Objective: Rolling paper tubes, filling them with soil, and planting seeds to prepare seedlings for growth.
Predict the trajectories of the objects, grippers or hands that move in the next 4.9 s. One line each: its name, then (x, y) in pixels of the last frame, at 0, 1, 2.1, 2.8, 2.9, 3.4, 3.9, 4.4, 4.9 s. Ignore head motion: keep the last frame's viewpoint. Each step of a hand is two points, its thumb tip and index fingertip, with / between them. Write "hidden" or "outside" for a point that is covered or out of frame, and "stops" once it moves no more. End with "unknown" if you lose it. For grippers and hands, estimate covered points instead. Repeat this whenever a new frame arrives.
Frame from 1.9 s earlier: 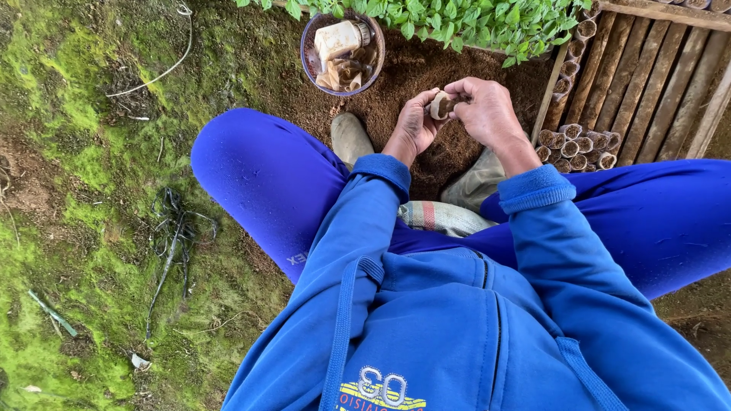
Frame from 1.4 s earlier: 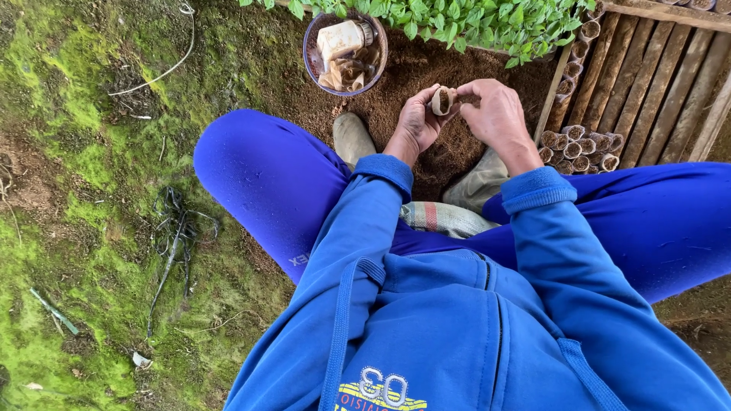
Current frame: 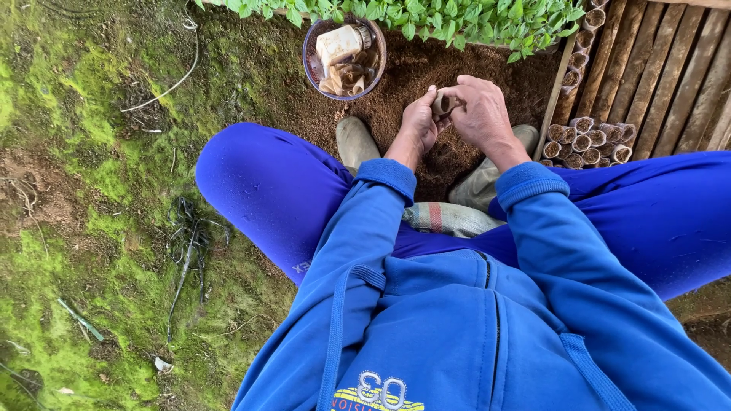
left hand: (431, 87)/(445, 95) (412, 91)/(429, 96) (425, 94)/(442, 101) (426, 91)/(440, 94) (426, 89)/(442, 92) (429, 89)/(446, 89) (427, 88)/(448, 90) (426, 90)/(442, 92) (417, 89)/(434, 88)
right hand: (461, 107)/(447, 93) (434, 150)/(436, 142) (459, 113)/(447, 97) (461, 124)/(442, 104) (452, 128)/(437, 110) (459, 124)/(443, 102) (454, 121)/(441, 109) (445, 113)/(442, 112) (454, 119)/(455, 111)

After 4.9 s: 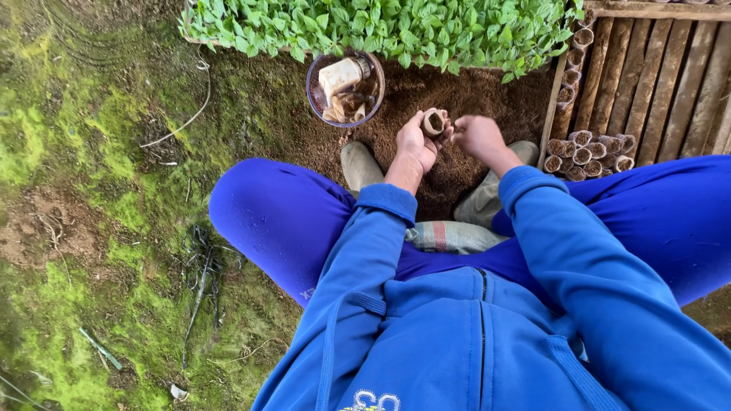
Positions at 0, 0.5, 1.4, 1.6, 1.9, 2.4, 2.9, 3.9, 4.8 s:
small paper seedling tube: (433, 121) (433, 120) (434, 119) (438, 126) (441, 130) (446, 133) (443, 129) stops
left hand: (416, 113)/(432, 110) (417, 111)/(433, 108) (418, 108)/(436, 111) (424, 114)/(442, 116) (429, 117)/(446, 119) (431, 116)/(446, 118) (428, 114)/(446, 114) (426, 114)/(445, 111) (432, 116)/(443, 112)
right hand: (454, 139)/(455, 131) (427, 150)/(438, 153) (478, 123)/(473, 112) (473, 135)/(460, 123) (467, 138)/(454, 125) (465, 138)/(451, 123) (470, 147)/(452, 127) (464, 143)/(451, 125) (460, 149)/(445, 128)

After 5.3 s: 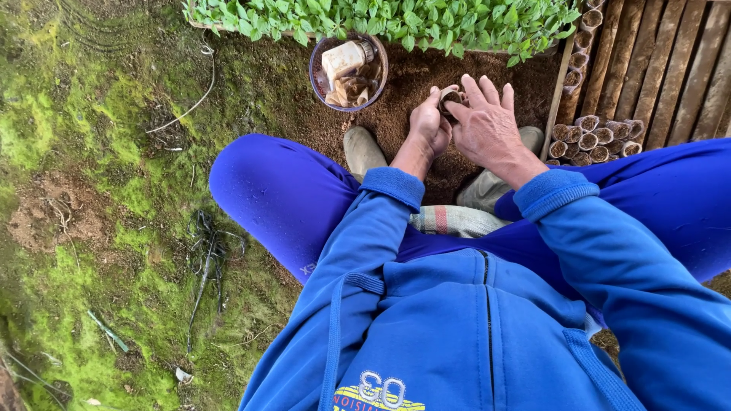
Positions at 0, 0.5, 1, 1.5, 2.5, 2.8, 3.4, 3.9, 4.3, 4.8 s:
small paper seedling tube: (450, 99) (453, 99) (456, 90) (455, 91) (436, 86) (436, 87) (436, 91) (438, 88) (443, 98) (445, 104)
left hand: (433, 90)/(454, 87) (434, 91)/(449, 91) (438, 86)/(452, 79) (438, 85)/(455, 75) (416, 82)/(438, 78) (417, 80)/(436, 76) (418, 80)/(434, 77) (419, 76)/(435, 82) (423, 83)/(437, 91) (428, 85)/(442, 94)
right hand: (459, 126)/(453, 106) (460, 112)/(458, 101) (462, 109)/(462, 93) (462, 105)/(464, 85) (484, 104)/(474, 82) (464, 141)/(469, 123) (435, 140)/(441, 141) (459, 120)/(458, 113) (471, 99)/(464, 85) (466, 111)/(448, 94)

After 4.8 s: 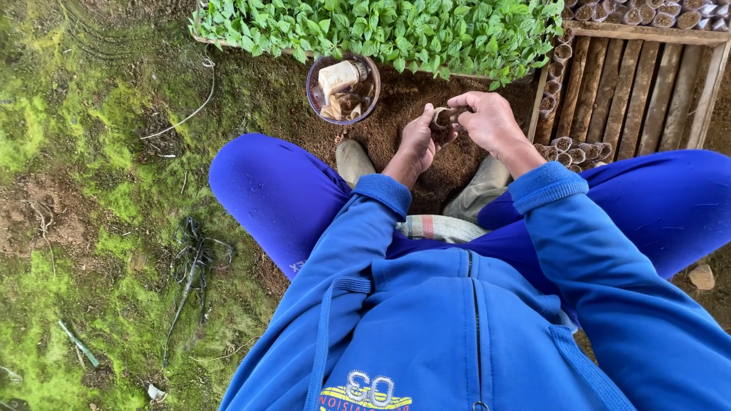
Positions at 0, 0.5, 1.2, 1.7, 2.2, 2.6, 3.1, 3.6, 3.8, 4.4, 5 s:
small paper seedling tube: (441, 119) (440, 114) (442, 109) (441, 107) (443, 105) (449, 108) (454, 113) (449, 115) stops
left hand: (426, 101)/(439, 110) (424, 99)/(436, 106) (423, 95)/(436, 98) (425, 93)/(437, 96) (429, 98)/(442, 92) (435, 97)/(451, 95) (442, 101)/(458, 102) (439, 100)/(449, 101) (441, 99)/(452, 101) (442, 101)/(452, 103) (437, 105)/(448, 105)
right hand: (463, 121)/(446, 106) (466, 124)/(442, 110) (463, 127)/(442, 110) (463, 123)/(447, 101) (459, 127)/(446, 104) (452, 112)/(453, 90) (452, 114)/(453, 100) (456, 112)/(453, 94) (451, 111)/(453, 94) (452, 110)/(452, 97) (448, 119)/(450, 99)

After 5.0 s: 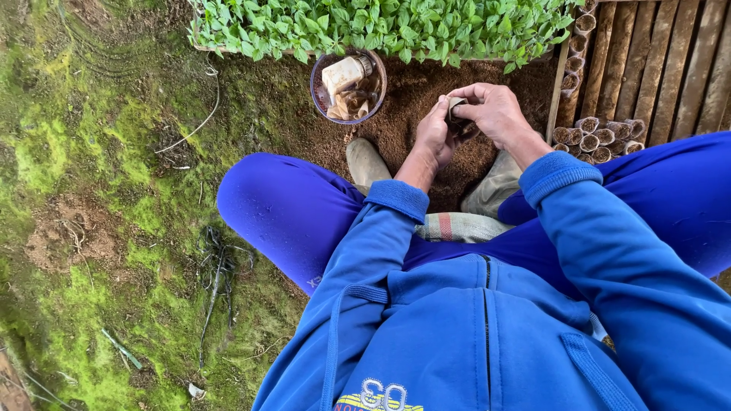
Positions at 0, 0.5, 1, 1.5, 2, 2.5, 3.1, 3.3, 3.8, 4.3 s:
small paper seedling tube: (456, 111) (453, 114) (447, 110) (441, 105) (424, 101) (425, 99) (431, 100) (433, 103) (443, 108) (446, 111)
left hand: (442, 95)/(454, 94) (440, 97)/(448, 94) (429, 95)/(444, 89) (422, 94)/(438, 89) (404, 92)/(418, 85) (406, 88)/(422, 82) (414, 90)/(426, 89) (416, 89)/(427, 91) (428, 94)/(443, 97) (429, 89)/(446, 93)
right hand: (451, 113)/(452, 92) (452, 118)/(452, 93) (453, 112)/(450, 93) (459, 94)/(452, 90) (468, 141)/(472, 126) (431, 134)/(440, 123) (448, 136)/(445, 134) (460, 113)/(458, 103) (462, 111)/(444, 99) (447, 114)/(447, 97)

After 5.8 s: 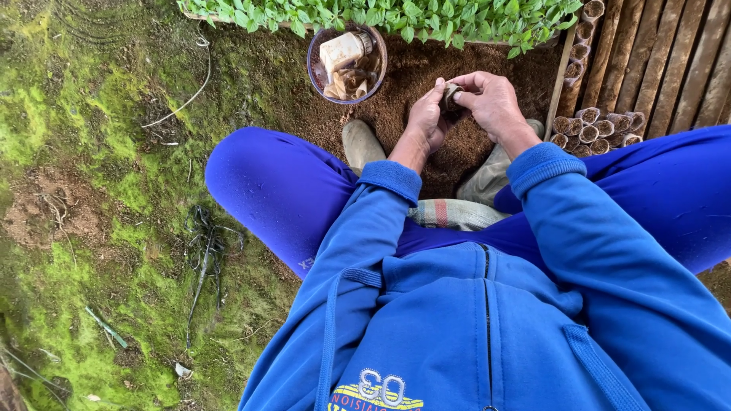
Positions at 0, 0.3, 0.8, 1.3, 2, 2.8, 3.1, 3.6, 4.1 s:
left hand: (437, 79)/(455, 83) (439, 81)/(454, 81) (434, 81)/(452, 84) (437, 86)/(455, 88) (433, 85)/(450, 87) (436, 87)/(452, 89) (435, 96)/(450, 88) (438, 86)/(450, 82) (441, 83)/(453, 77)
right hand: (458, 97)/(452, 86) (457, 93)/(453, 84) (451, 105)/(449, 84) (454, 101)/(452, 90) (450, 103)/(448, 87) (454, 113)/(452, 86) (453, 102)/(448, 92) stops

